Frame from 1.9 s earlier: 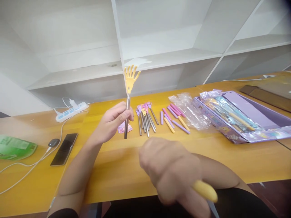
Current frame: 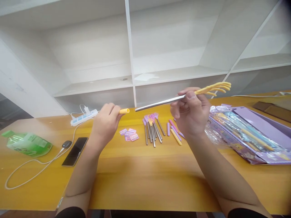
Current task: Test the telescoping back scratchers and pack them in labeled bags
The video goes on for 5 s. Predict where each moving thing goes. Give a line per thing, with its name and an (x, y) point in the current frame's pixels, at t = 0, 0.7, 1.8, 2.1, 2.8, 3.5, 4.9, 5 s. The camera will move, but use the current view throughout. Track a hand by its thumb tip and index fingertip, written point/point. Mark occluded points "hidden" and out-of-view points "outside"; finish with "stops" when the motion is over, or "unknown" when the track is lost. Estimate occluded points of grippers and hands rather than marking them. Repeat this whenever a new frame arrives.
yellow claw back scratcher with metal rod: (183, 97) (170, 99) (158, 103) (158, 103) (157, 106) (145, 110) (146, 113) (146, 113)
yellow handle sleeve: (119, 112) (120, 112) (116, 113) (117, 114) (120, 115) (115, 116) (123, 117) (123, 118)
left hand: (125, 112)/(121, 116) (124, 112)/(131, 104) (120, 113)/(128, 107) (121, 114)/(129, 108) (123, 116)/(134, 111) (122, 117)/(127, 112) (133, 116)/(133, 115) (133, 116)/(134, 115)
right hand: (186, 90)/(179, 97) (174, 94)/(167, 100) (176, 92)/(175, 97) (176, 92)/(176, 97) (171, 95)/(174, 101) (157, 110)/(156, 107) (158, 110)/(157, 115) (157, 110)/(157, 115)

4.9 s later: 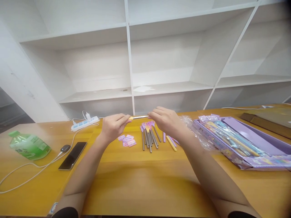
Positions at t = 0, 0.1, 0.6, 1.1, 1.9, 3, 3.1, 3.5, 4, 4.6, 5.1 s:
yellow claw back scratcher with metal rod: (142, 117) (142, 117) (141, 126) (139, 121) (135, 110) (147, 101) (150, 99) (152, 96) (154, 96) (156, 96) (151, 96)
yellow handle sleeve: (122, 119) (122, 120) (121, 127) (121, 123) (97, 111) (73, 108) (74, 106) (73, 106) (79, 106) (73, 108) (65, 109)
left hand: (130, 119)/(131, 118) (131, 119)/(132, 118) (131, 127)/(129, 121) (131, 123)/(131, 120) (113, 111)/(114, 112) (90, 107)/(85, 107) (90, 106)/(85, 106) (87, 105)/(77, 106) (92, 105)/(84, 109) (88, 106)/(80, 109) (78, 106)/(73, 111)
right hand: (152, 114)/(151, 119) (151, 115)/(152, 119) (148, 127)/(152, 123) (144, 120)/(147, 123) (158, 108)/(166, 113) (212, 94)/(230, 96) (213, 91)/(232, 93) (219, 89)/(234, 84) (226, 90)/(222, 87) (232, 92)/(229, 84) (238, 84)/(235, 84)

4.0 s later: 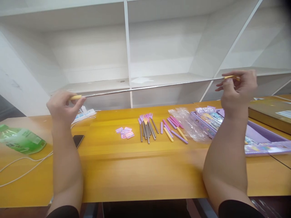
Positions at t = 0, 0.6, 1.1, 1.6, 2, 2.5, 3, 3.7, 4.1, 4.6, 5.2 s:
yellow claw back scratcher with metal rod: (154, 87) (155, 86) (151, 86) (139, 92) (144, 95) (141, 107) (135, 111) (134, 112) (133, 112) (132, 112) (128, 101)
yellow handle sleeve: (72, 98) (65, 100) (55, 100) (80, 100) (99, 104) (114, 112) (111, 112) (109, 111) (106, 111) (104, 110) (88, 102)
left hand: (86, 97)/(77, 101) (82, 97)/(73, 101) (71, 98)/(65, 103) (97, 99)/(88, 103) (113, 102)/(107, 106) (126, 109)/(120, 111) (126, 111)/(120, 112) (125, 112)/(119, 112) (125, 112)/(119, 112) (125, 112)/(118, 111) (101, 100)/(97, 102)
right hand: (226, 80)/(222, 77) (231, 83)/(230, 73) (239, 73)/(236, 73) (192, 84)/(187, 86) (186, 87)/(179, 89) (169, 100)/(157, 103) (153, 111)/(143, 111) (147, 113)/(145, 113) (145, 114)/(145, 114) (145, 114)/(145, 113) (166, 98)/(160, 101)

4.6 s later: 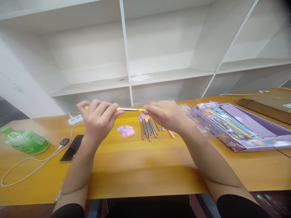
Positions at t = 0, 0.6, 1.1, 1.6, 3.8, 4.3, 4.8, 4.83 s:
yellow claw back scratcher with metal rod: (131, 110) (127, 99) (132, 91) (138, 90) (172, 88) (171, 89) (150, 92) (150, 93)
yellow handle sleeve: (103, 109) (87, 101) (68, 100) (73, 100) (75, 105) (55, 114) (78, 112) (78, 112)
left hand: (124, 110)/(117, 109) (100, 100)/(96, 102) (81, 101)/(76, 100) (86, 100)/(81, 100) (91, 103)/(90, 104) (82, 110)/(79, 107) (95, 108)/(97, 107) (96, 108)/(98, 108)
right hand: (144, 111)/(144, 111) (165, 94)/(159, 98) (198, 84)/(186, 87) (201, 83)/(191, 87) unknown

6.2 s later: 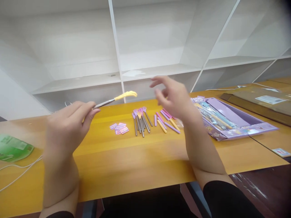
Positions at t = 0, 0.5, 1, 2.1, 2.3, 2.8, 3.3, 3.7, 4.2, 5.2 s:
yellow claw back scratcher with metal rod: (105, 103) (108, 102) (116, 106) (131, 103) (134, 106) (177, 98) (148, 113) (149, 110) (149, 112) (151, 113)
yellow handle sleeve: (80, 112) (90, 112) (102, 114) (123, 118) (126, 121) (148, 119) (174, 117) (169, 117) (169, 128) (171, 126)
clear plastic bag: hidden hidden (194, 100) (120, 100) (124, 98) (107, 99) (104, 100) (107, 98) (118, 97) (88, 104)
left hand: (93, 111)/(96, 107) (102, 110)/(109, 102) (111, 115)/(115, 117) (127, 117)/(129, 118) (133, 117)/(133, 120) (108, 100)/(113, 101) (117, 103)/(118, 99) (118, 104)/(117, 102) (124, 107)/(123, 105) (123, 110)/(129, 106)

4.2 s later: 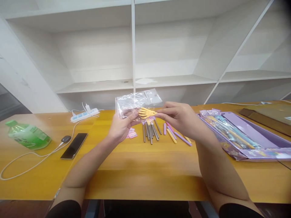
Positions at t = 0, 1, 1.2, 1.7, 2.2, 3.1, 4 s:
yellow claw back scratcher with metal rod: (164, 119) (166, 119) (163, 121) (150, 107) (134, 110) (114, 108) (123, 106)
yellow handle sleeve: (184, 136) (186, 135) (184, 135) (168, 109) (152, 113) (131, 114) (135, 115)
clear plastic bag: (135, 102) (110, 105) (109, 106) (103, 101) (107, 106) (114, 108) (122, 105)
left hand: (141, 111)/(138, 109) (140, 113)/(145, 110) (144, 115)/(146, 114) (130, 104)/(132, 106) (138, 110)/(139, 109) (143, 115)/(145, 116) (144, 119)/(147, 122)
right hand: (155, 114)/(153, 119) (157, 117)/(158, 118) (154, 120)/(154, 106) (167, 111)/(169, 115) (151, 115)/(153, 113) (146, 117)/(146, 119) (144, 121)/(145, 123)

